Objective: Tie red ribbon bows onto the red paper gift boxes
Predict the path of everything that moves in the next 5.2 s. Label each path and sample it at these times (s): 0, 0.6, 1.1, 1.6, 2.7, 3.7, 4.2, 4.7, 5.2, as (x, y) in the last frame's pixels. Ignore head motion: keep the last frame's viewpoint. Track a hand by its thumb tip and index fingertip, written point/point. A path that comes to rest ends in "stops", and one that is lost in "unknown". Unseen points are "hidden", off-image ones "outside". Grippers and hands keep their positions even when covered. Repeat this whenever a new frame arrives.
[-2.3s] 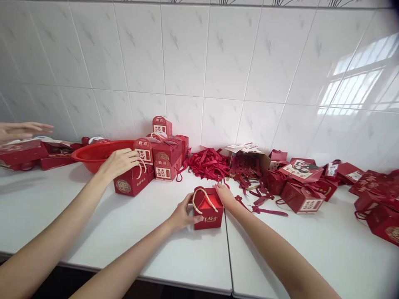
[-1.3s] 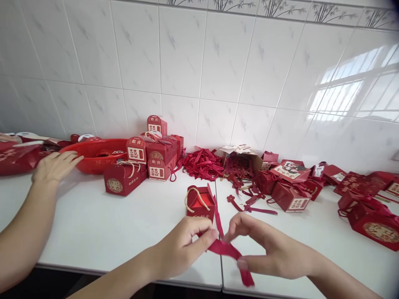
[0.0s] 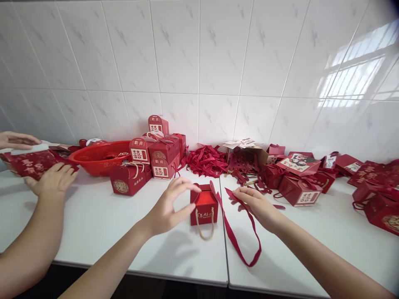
red gift box with gold rope handle: (204, 206) (204, 226) (204, 232) (203, 233) (207, 236) (211, 234) stops
red satin ribbon: (240, 252) (241, 251) (241, 252) (233, 238) (213, 224) (211, 214) (213, 215) (219, 216) (217, 213)
left hand: (194, 203)/(200, 194) (206, 217)/(212, 196) (213, 212)/(219, 208) (212, 196)/(213, 202) (191, 200)/(199, 193) (179, 219)/(175, 223) (205, 208)/(198, 215) (198, 210)/(192, 212) (196, 232)/(199, 217)
right hand: (232, 191)/(233, 200) (226, 205)/(225, 213) (224, 208)/(228, 218) (214, 199)/(211, 200) (202, 205)/(207, 213) (229, 190)/(229, 190) (222, 215)/(237, 223) (237, 225)/(248, 221) (237, 249)/(233, 239)

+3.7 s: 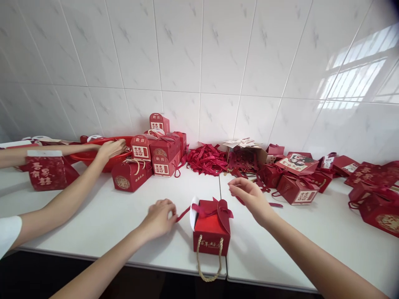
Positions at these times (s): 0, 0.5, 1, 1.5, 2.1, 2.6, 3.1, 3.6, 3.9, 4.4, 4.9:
red satin ribbon: (211, 209) (213, 210) (219, 212) (216, 209) (215, 208) (217, 205) (217, 205) (222, 175) (223, 173) (216, 179) (215, 211)
left hand: (179, 215)/(176, 218) (205, 204)/(198, 210) (199, 205)/(193, 208) (196, 227)/(199, 213) (181, 204)/(180, 203) (199, 173)/(199, 171) (206, 156)/(210, 154) (222, 169)/(218, 182) (216, 180)/(221, 189) (214, 180)/(220, 188) (165, 215)/(160, 220)
right hand: (229, 186)/(229, 187) (222, 211)/(236, 218) (236, 220)/(247, 217) (236, 243)/(232, 234) (244, 211)/(241, 209) (246, 168)/(239, 168) (235, 154)/(231, 160) (226, 163)/(229, 175) (231, 167)/(229, 174) (230, 182)/(220, 184) (270, 221)/(269, 221)

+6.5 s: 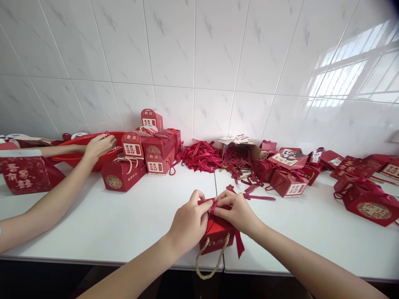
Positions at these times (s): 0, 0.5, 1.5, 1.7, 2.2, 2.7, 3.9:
red gift box with gold rope handle: (215, 228) (214, 232) (213, 228) (212, 227) (231, 228) (318, 191) (318, 191)
red satin ribbon: (213, 208) (214, 209) (214, 212) (212, 213) (222, 213) (332, 186) hidden
left hand: (203, 210)/(213, 210) (209, 210)/(217, 216) (200, 210)/(196, 216) (196, 209)/(191, 214) (207, 220)/(211, 203) (191, 211)/(193, 205) (192, 184)/(196, 174)
right hand: (211, 210)/(211, 214) (218, 220)/(220, 219) (234, 213)/(235, 215) (237, 215)/(235, 212) (230, 243)/(223, 212) (263, 218)/(257, 203) (194, 181)/(190, 178)

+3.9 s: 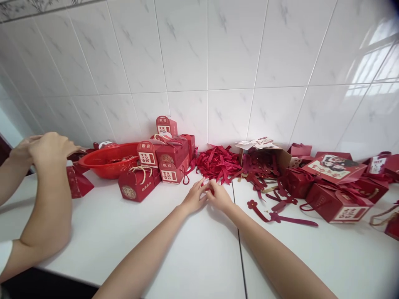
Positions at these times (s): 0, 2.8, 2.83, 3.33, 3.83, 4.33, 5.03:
red gift box with red rope handle: (173, 154) (182, 155) (186, 161) (219, 171) (231, 231) (213, 248) (212, 247)
pinkish red gift box with white label: (173, 174) (184, 178) (188, 182) (218, 196) (216, 188) stops
left hand: (208, 195)/(212, 184) (190, 187)/(177, 179) (193, 189)/(180, 180) (217, 181)/(195, 154) (216, 248)/(201, 196) (201, 264)/(205, 205) (211, 219)/(216, 222)

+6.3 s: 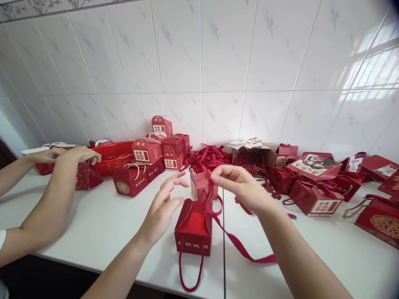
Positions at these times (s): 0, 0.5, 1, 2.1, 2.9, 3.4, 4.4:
red gift box with red rope handle: (194, 229) (195, 229) (198, 234) stops
red satin ribbon: (228, 236) (218, 210) (217, 231) (208, 213) (211, 214) (207, 211) (212, 206)
left hand: (182, 196)/(187, 190) (181, 211)/(185, 194) (179, 218)/(183, 197) (170, 206)/(168, 211) (164, 215)/(165, 220) (174, 224)/(176, 210) (190, 164)/(195, 161)
right hand: (213, 178)/(214, 185) (245, 165)/(244, 172) (191, 208)/(194, 215) (212, 210)/(217, 216) (235, 218)/(238, 217) (228, 233)/(227, 218) (224, 165)/(221, 166)

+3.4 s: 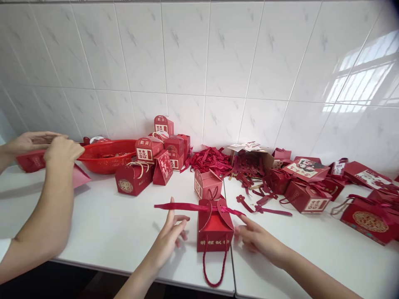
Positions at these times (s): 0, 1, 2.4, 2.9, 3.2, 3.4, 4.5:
red satin ribbon: (214, 208) (226, 201) (216, 178) (217, 184) (212, 211) (213, 210) (216, 211)
left hand: (187, 219)/(185, 207) (209, 161)/(210, 159) (210, 171)/(210, 188) (191, 181)/(185, 194) (159, 217)/(148, 224) (185, 209)/(180, 215) (209, 212)/(203, 209)
right hand: (236, 228)/(232, 215) (241, 163)/(235, 164) (231, 177)/(221, 177) (250, 181)/(249, 190) (271, 215)/(274, 223) (255, 207)/(250, 203) (223, 214)/(222, 202)

